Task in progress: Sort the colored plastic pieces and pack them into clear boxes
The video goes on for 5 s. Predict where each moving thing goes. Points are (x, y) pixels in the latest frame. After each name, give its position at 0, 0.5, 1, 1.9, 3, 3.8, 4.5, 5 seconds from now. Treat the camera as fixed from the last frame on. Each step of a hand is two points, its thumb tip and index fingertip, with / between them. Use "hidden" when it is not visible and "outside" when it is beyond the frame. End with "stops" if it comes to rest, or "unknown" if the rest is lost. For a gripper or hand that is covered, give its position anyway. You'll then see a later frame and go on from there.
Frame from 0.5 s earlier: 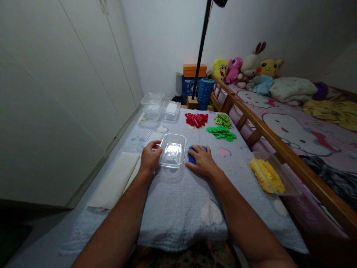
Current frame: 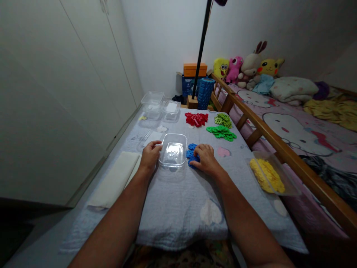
blue plastic snowflake piece: (194, 157) (190, 151) (176, 160) (170, 161) stops
blue plastic snowflake piece: hidden hidden hidden (202, 155) (176, 161) (176, 161) hidden hidden
blue plastic snowflake piece: hidden hidden hidden hidden hidden (193, 158) (176, 157) (175, 161)
right hand: (191, 161)/(193, 157) (191, 148)/(192, 150) (176, 158)/(174, 160) (200, 156)/(200, 153) (188, 153)/(182, 152) (192, 165)/(190, 161) (181, 155)/(178, 155) (180, 154)/(177, 157)

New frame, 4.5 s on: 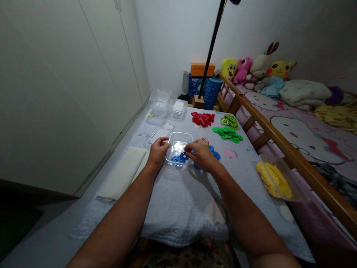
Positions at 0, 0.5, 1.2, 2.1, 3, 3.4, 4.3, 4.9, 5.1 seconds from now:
blue plastic snowflake piece: hidden hidden (208, 152) (174, 157) (173, 159) hidden hidden hidden hidden
blue plastic snowflake piece: hidden hidden hidden hidden (211, 148) (209, 146) (182, 159) hidden hidden
right hand: (187, 153)/(184, 154) (187, 153)/(183, 156) (207, 156)/(205, 151) (178, 153)/(175, 154) (211, 147)/(212, 146) (211, 144)/(209, 144) (190, 149)/(187, 150) (209, 151)/(209, 149) (209, 151)/(211, 149)

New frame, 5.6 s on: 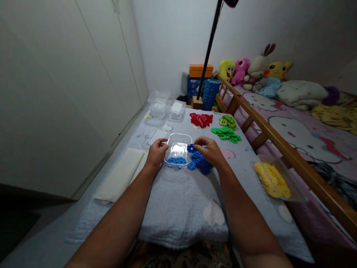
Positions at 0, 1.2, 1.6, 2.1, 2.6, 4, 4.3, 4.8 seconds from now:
blue plastic snowflake piece: (191, 148) (180, 160) hidden hidden hidden hidden hidden hidden
blue plastic snowflake piece: hidden (196, 147) (198, 147) (200, 147) (189, 148) (183, 160) hidden hidden
blue plastic snowflake piece: hidden hidden hidden hidden hidden (202, 146) (203, 147) (178, 153)
right hand: (194, 146)/(194, 147) (195, 147)/(195, 144) (198, 148)/(196, 144) (202, 145)/(201, 145) (191, 146)/(191, 146) (202, 147)/(202, 142) (205, 145)/(203, 144) (181, 149)/(179, 149)

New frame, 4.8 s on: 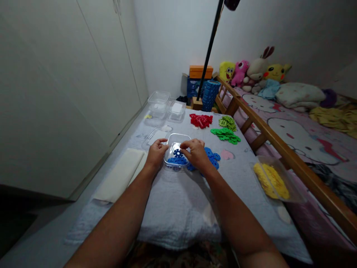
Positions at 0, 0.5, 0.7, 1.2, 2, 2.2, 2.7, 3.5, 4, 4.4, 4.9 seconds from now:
blue plastic snowflake piece: (178, 153) (174, 160) hidden hidden hidden hidden hidden hidden hidden hidden hidden
blue plastic snowflake piece: hidden hidden hidden (194, 153) (187, 148) (181, 156) (183, 158) (183, 158) (183, 158) hidden hidden
blue plastic snowflake piece: hidden hidden hidden hidden hidden hidden hidden (199, 147) (198, 142) (178, 153) (174, 155)
right hand: (181, 150)/(179, 149) (182, 149)/(177, 148) (198, 143)/(193, 142) (192, 155)/(192, 151) (192, 147)/(189, 145) (185, 154)/(180, 153) (190, 149)/(186, 149) (199, 148)/(197, 143) (202, 141)/(200, 141) (181, 150)/(179, 150) (183, 148)/(179, 148)

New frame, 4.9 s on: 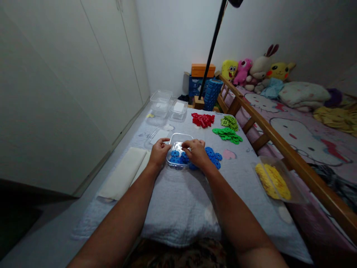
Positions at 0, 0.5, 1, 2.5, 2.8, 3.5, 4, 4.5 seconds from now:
blue plastic snowflake piece: hidden (198, 152) (197, 152) (183, 155) hidden hidden hidden hidden
blue plastic snowflake piece: hidden hidden hidden hidden (199, 152) (199, 142) (185, 155) (184, 153)
right hand: (185, 148)/(181, 147) (197, 154)/(196, 150) (200, 155)/(199, 153) (196, 144)/(191, 142) (197, 155)/(196, 150) (201, 144)/(201, 145) (188, 153)/(186, 153) (202, 145)/(200, 143)

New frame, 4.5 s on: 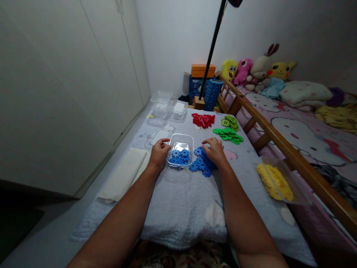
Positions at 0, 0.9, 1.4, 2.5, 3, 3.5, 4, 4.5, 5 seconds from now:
blue plastic snowflake piece: (199, 152) (191, 142) (178, 153) (177, 155) hidden hidden hidden hidden hidden
blue plastic snowflake piece: hidden hidden hidden (200, 150) (197, 140) (185, 153) (185, 152) hidden hidden
blue plastic snowflake piece: hidden hidden hidden hidden hidden hidden (209, 151) (209, 151) (204, 146)
right hand: (202, 146)/(201, 144) (196, 143)/(195, 140) (182, 149)/(179, 150) (202, 150)/(202, 147) (201, 140)/(201, 140) (188, 150)/(184, 151) (211, 141)/(208, 141) (210, 151)/(210, 149) unknown

